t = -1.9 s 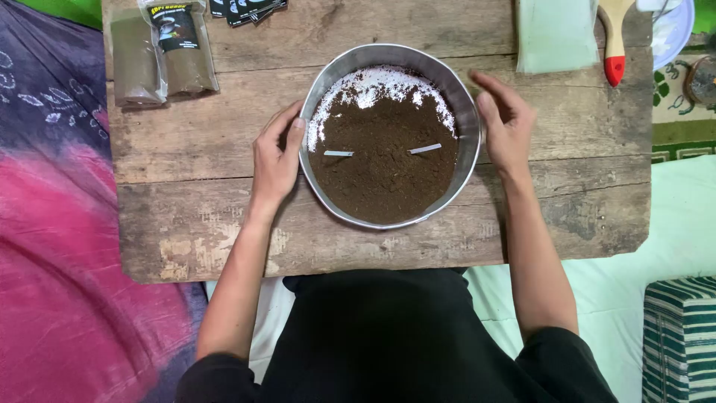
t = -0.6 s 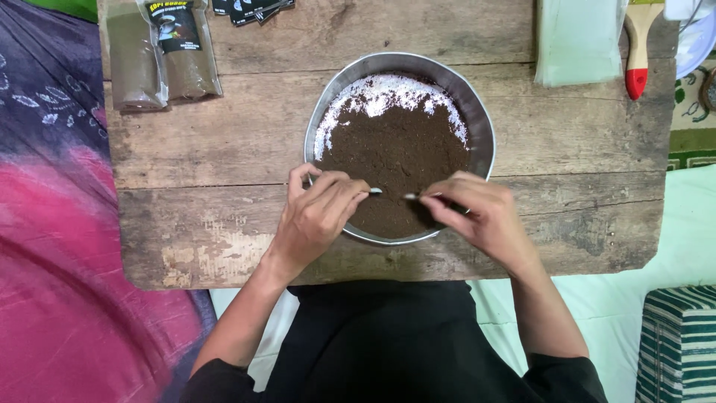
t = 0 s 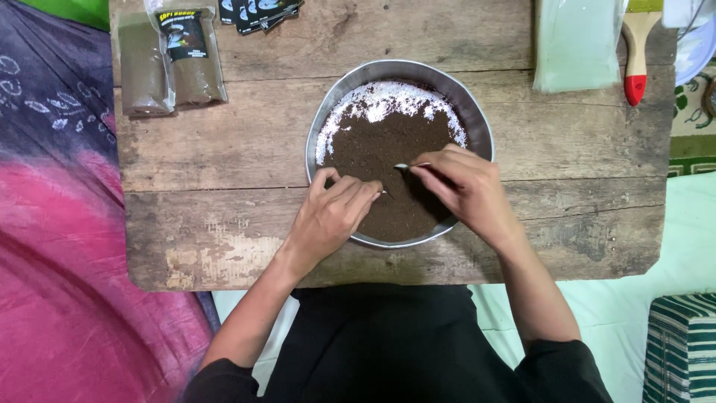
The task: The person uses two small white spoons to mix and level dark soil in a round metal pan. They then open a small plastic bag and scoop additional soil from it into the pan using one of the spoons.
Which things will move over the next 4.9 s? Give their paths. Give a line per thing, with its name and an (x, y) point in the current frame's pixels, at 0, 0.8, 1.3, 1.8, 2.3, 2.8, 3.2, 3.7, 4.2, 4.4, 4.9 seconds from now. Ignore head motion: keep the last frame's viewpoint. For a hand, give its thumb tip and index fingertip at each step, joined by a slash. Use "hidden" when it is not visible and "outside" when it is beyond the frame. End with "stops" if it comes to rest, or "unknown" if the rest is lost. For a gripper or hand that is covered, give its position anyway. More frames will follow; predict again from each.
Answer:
small white spoon: (377, 193) (365, 175) (365, 180) (364, 179) (358, 177) (368, 203) (353, 201) (364, 195) (344, 156) (356, 154) (362, 120)
small white spoon: (411, 166) (396, 164) (393, 166) (396, 148) (395, 138) (416, 190) (430, 183) (419, 179) (440, 139) (424, 133) (401, 112)
left hand: (375, 192)/(380, 184) (360, 183)/(364, 173) (361, 184)/(368, 175) (364, 183)/(367, 175) (353, 183)/(359, 176) (364, 203)/(369, 198) (353, 198)/(357, 193) (364, 196)/(361, 194) (341, 164)/(340, 159) (353, 159)/(353, 161) (361, 125)/(357, 123)
right hand: (417, 171)/(414, 166) (402, 168)/(400, 162) (401, 167)/(401, 161) (404, 148)/(400, 144) (401, 143)/(397, 138) (420, 194)/(419, 189) (436, 189)/(433, 179) (425, 186)/(423, 179) (442, 141)/(444, 133) (425, 140)/(428, 134) (403, 119)/(405, 109)

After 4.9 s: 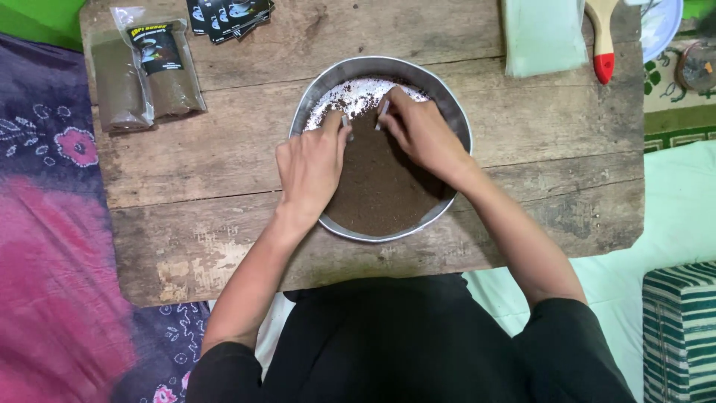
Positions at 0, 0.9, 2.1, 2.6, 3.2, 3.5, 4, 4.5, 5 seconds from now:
small white spoon: (346, 123) (349, 169) (346, 155) (352, 172) (358, 187) (348, 208) (329, 214) (336, 213) (336, 211)
small white spoon: (383, 113) (402, 152) (395, 146) (403, 152) (408, 169) (426, 190) (434, 191) (426, 196) hidden
left hand: (345, 127)/(341, 126) (352, 176)/(351, 170) (348, 165)/(345, 158) (352, 181)/(351, 177) (357, 195)/(357, 195) (341, 208)/(346, 206) (334, 216)/(324, 216) (339, 215)/(333, 213) (340, 217)/(336, 214)
right hand: (385, 119)/(386, 110) (401, 160)/(401, 152) (397, 154)/(396, 142) (402, 162)/(401, 150) (409, 184)/(408, 173) (431, 198)/(433, 192) (459, 176)/(455, 181) (442, 186)/(444, 203) (433, 188)/(441, 199)

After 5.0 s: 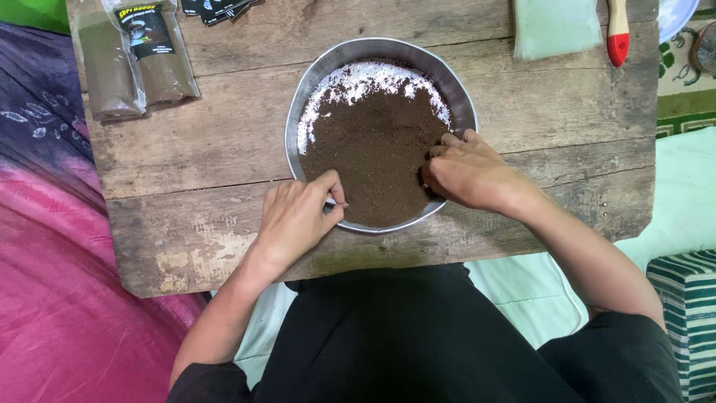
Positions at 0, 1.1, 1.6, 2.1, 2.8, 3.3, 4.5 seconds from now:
small white spoon: (335, 201) (348, 183) (356, 186) (357, 190) (353, 190) (347, 179) (355, 177)
small white spoon: hidden hidden (404, 166) (399, 189) (423, 170) (382, 166) (394, 171)
left hand: (338, 207)/(335, 204) (338, 185)/(338, 187) (352, 190)/(353, 186) (354, 199)/(357, 194) (352, 192)/(357, 184) (346, 184)/(349, 177) (357, 183)/(358, 184)
right hand: (436, 179)/(444, 189) (426, 159)/(427, 152) (401, 174)/(404, 170) (403, 188)/(403, 187) (425, 172)/(430, 171) (383, 167)/(385, 164) (387, 182)/(392, 175)

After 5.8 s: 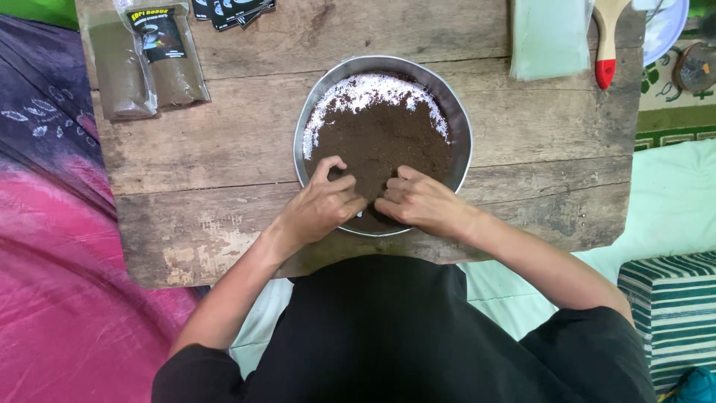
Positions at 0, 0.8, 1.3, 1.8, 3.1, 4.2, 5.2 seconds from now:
small white spoon: (359, 213) (360, 218) (351, 190) (348, 176) (350, 170) (337, 175) (354, 181)
small white spoon: hidden hidden (406, 173) (404, 168) (397, 158) (417, 156) (390, 170)
left hand: (361, 199)/(353, 206) (363, 209)/(352, 217) (350, 195)/(348, 196) (347, 183)/(347, 180) (352, 170)/(351, 168) (341, 176)/(340, 177) (353, 183)/(353, 181)
right hand: (382, 200)/(394, 208) (384, 211)/(397, 213) (408, 176)/(412, 170) (401, 176)/(405, 173) (397, 159)/(396, 149) (418, 156)/(426, 149) (389, 173)/(392, 165)

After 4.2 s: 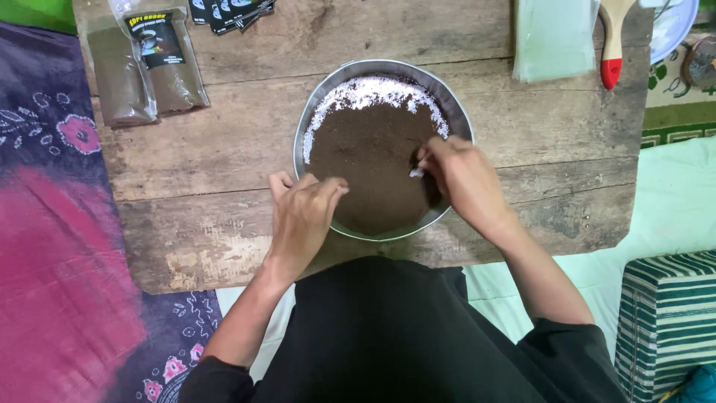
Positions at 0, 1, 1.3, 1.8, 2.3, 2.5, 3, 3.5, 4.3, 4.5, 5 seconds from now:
small white spoon: (341, 188) (358, 193) (353, 189) (355, 203) (353, 189) (353, 184) (342, 154) (346, 164) (352, 180) (347, 179) (349, 203)
small white spoon: (421, 167) (394, 181) (394, 182) (397, 189) (410, 166) (393, 179) (397, 155) (390, 136) (420, 148) (403, 174) (414, 180)
left hand: (345, 189)/(344, 190) (357, 194)/(357, 192) (351, 190)/(349, 187) (359, 207)/(356, 206) (356, 188)/(356, 187) (354, 186)/(355, 186) (347, 156)/(346, 155) (361, 161)/(358, 162) (358, 183)/(357, 181) (350, 181)/(347, 180) (353, 206)/(351, 207)
right hand: (422, 167)/(430, 160) (393, 184)/(396, 176) (393, 187)/(396, 180) (397, 196)/(400, 190) (408, 173)/(411, 163) (390, 183)/(393, 175) (393, 161)/(397, 156) (393, 139)/(395, 130) (422, 151)/(423, 143) (401, 180)/(402, 174) (414, 189)/(413, 185)

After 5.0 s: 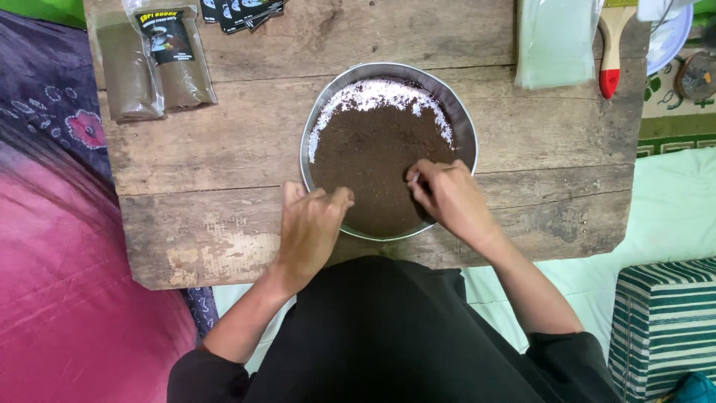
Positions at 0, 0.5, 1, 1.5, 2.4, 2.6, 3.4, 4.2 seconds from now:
small white spoon: (349, 200) (358, 196) (358, 191) (350, 194) (357, 175) (363, 171) (345, 184) (372, 196)
small white spoon: (414, 179) (407, 181) (399, 204) (396, 197) (392, 179) (413, 158) (400, 175) (402, 185)
left hand: (353, 203)/(352, 204) (365, 201)/(364, 199) (354, 192)/(356, 189) (347, 195)/(346, 192) (354, 180)/(357, 173) (363, 174)/(365, 167) (347, 183)/(346, 184) (375, 198)/(376, 194)
right hand: (413, 188)/(413, 184) (406, 189)/(404, 181) (405, 203)/(405, 201) (400, 195)/(407, 193) (391, 180)/(395, 177) (417, 158)/(419, 152) (405, 173)/(413, 171) (399, 190)/(405, 188)

